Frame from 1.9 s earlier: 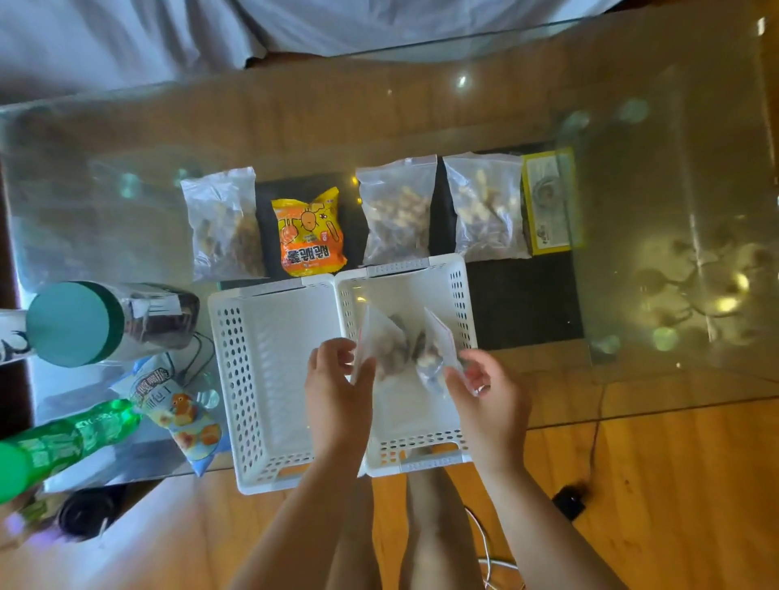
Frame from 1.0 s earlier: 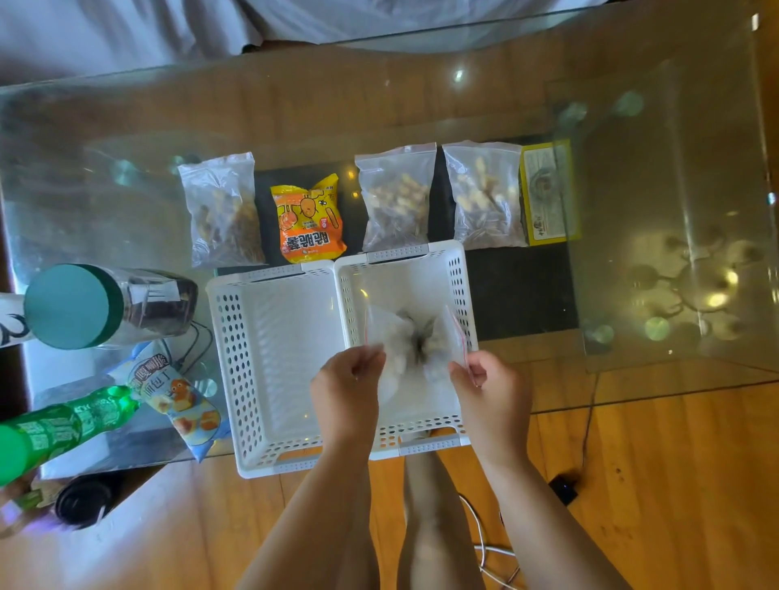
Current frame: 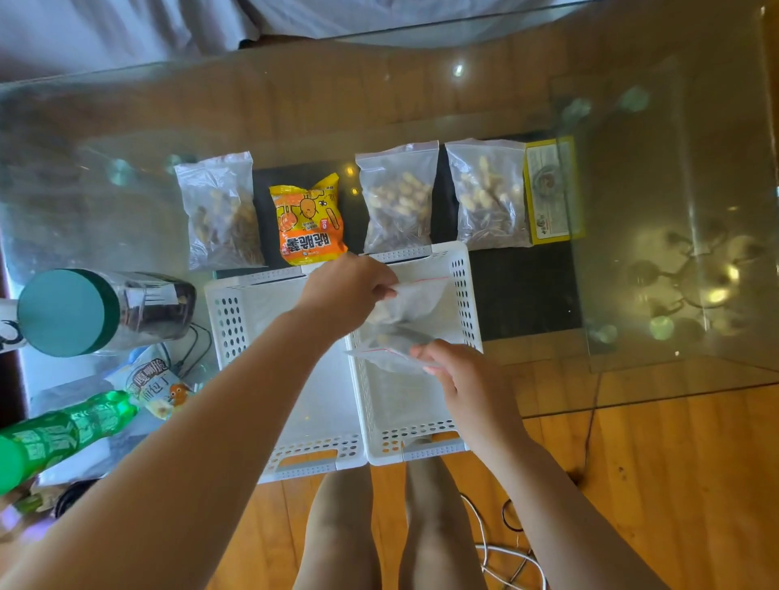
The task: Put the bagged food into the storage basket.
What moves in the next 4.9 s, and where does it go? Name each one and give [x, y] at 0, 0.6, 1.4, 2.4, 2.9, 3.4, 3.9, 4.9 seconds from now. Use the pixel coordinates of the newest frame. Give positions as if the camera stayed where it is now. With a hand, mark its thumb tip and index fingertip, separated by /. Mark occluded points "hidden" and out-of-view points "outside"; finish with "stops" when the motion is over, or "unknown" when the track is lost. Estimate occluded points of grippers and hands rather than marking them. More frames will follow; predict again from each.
clear zip bag of peanuts: [408, 302] [396, 277] [383, 280] stops
clear zip bag of peanuts: [392, 349] [375, 327] [380, 322] stops
clear zip bag of peanuts: [398, 198] [398, 198] [398, 198] [412, 206] [412, 194] [405, 175] [407, 186] [441, 428]
clear zip bag of peanuts: [489, 195] [489, 195] [489, 195] [500, 219] [518, 234] [539, 224] [545, 238] [432, 390]
left hand: [392, 285]/[395, 284] [377, 262]/[383, 257] [400, 172]/[409, 152] [409, 149]/[416, 154] [404, 188]/[400, 170] [397, 153]/[393, 172] [386, 170]/[379, 170] [399, 448]/[433, 431]
right hand: [428, 360]/[414, 347] [407, 312]/[392, 311] [484, 173]/[470, 161] [515, 188]/[506, 188] [553, 223]/[543, 220] [564, 211]/[556, 208] [575, 234]/[577, 225] [464, 399]/[458, 395]

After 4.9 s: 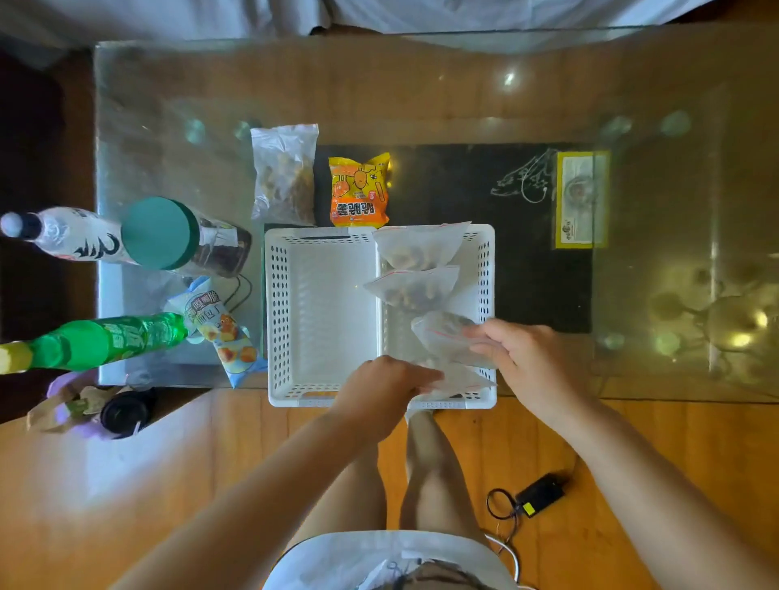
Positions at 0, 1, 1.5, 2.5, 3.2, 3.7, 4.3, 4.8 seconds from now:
clear zip bag of peanuts: [448, 380] [416, 358] [424, 358] stops
clear zip bag of peanuts: [448, 337] [413, 318] [430, 318] stops
clear zip bag of peanuts: [285, 174] [285, 174] [285, 174] [295, 182] [301, 130] [580, 259] [560, 317] [551, 314]
left hand: [412, 383]/[442, 376] [405, 325]/[402, 325] [301, 297]/[279, 262] [276, 286]/[283, 271] [282, 250]/[255, 211] [473, 311]/[483, 268] [468, 321]/[473, 262] [447, 322]/[462, 274]
right hand: [473, 346]/[469, 344] [428, 328]/[424, 309] [388, 306]/[401, 255] [285, 137]/[289, 126] [308, 128]/[330, 155] [590, 263]/[589, 288] [588, 321]/[590, 333] [563, 323]/[580, 341]

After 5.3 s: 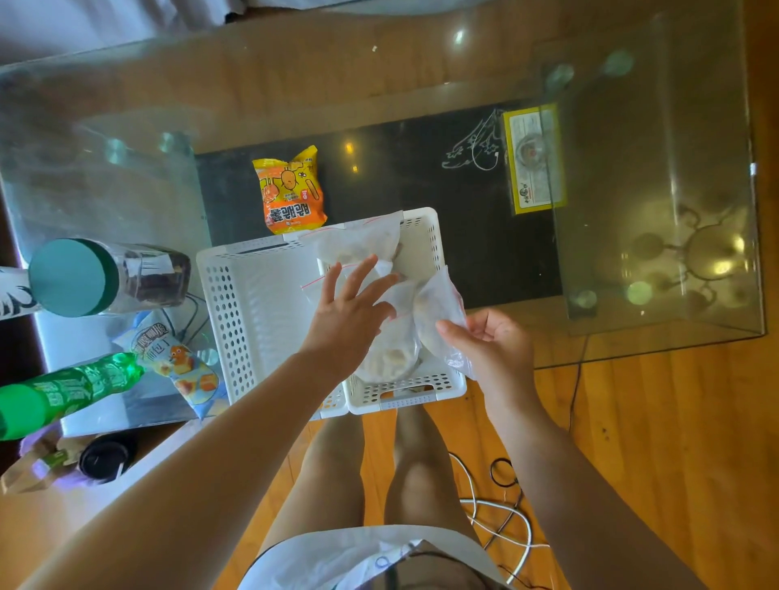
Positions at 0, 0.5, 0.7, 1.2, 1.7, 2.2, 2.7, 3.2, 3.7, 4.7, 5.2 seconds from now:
orange and yellow snack packet: [290, 191] [290, 191] [290, 191] [290, 191] [290, 191] [271, 194] [284, 185] [218, 261] [260, 325] [264, 334] [247, 341]
light blue snack packet: [173, 360] [173, 360] [173, 360] [173, 360] [173, 360] [171, 361] [185, 360] [162, 394] [241, 319] [256, 321] [245, 319]
left hand: [385, 325]/[397, 308] [363, 316]/[374, 318] [366, 315]/[376, 314] [339, 324]/[354, 311] [205, 397]/[214, 377] [176, 386]/[161, 386] [188, 369]/[186, 372] [173, 409]/[156, 409] [252, 338]/[227, 336] [262, 374]/[254, 329] [254, 369]/[244, 326]
right hand: [438, 320]/[454, 332] [429, 311]/[444, 323] [436, 307]/[450, 317] [459, 300]/[465, 296] [314, 296]/[307, 263] [265, 206]/[274, 173] [272, 196]/[304, 165] [217, 279]/[255, 232] [274, 341]/[302, 301] [294, 369]/[299, 316] [283, 362]/[297, 312]

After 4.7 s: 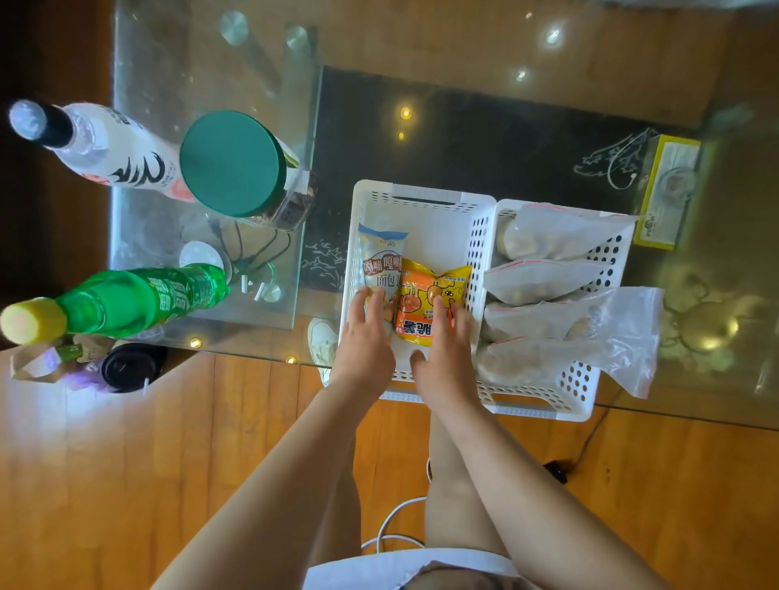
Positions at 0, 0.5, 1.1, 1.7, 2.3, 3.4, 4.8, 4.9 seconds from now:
light blue snack packet: [382, 277] [381, 273] [364, 336] stops
clear jar with green lid: [245, 169] [245, 169] [249, 174] [255, 193] [259, 308] stops
green soda bottle with yellow cap: [128, 302] [128, 302] [128, 302] [124, 301] [96, 303] [84, 256] [219, 229] [217, 227]
white drink bottle with black cap: [112, 148] [112, 148] [112, 148] [112, 148] [112, 148] [144, 155] [296, 242] [297, 241]
left hand: [379, 338]/[379, 286] [384, 333]/[376, 280] [45, 310]/[42, 249] [83, 311]/[89, 285] [11, 324]/[76, 294] outside/[56, 230] [199, 198]/[228, 202] [193, 194]/[227, 188]
right hand: [417, 344]/[439, 289] [412, 333]/[435, 283] [215, 222]/[244, 137] [235, 250]/[217, 135] [258, 362]/[224, 273] [116, 164]/[94, 131] [275, 254]/[270, 206] [273, 258]/[274, 203]

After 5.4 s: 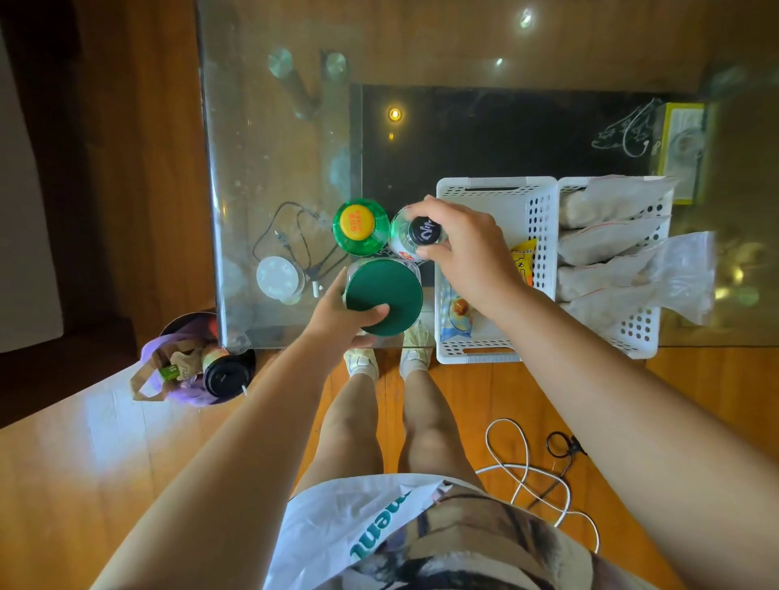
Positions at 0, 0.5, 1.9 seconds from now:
left hand: [388, 314]/[369, 271] [390, 304]/[366, 266] [387, 294]/[369, 267]
right hand: [424, 250]/[410, 214] [425, 241]/[404, 207] [409, 298]/[418, 267]

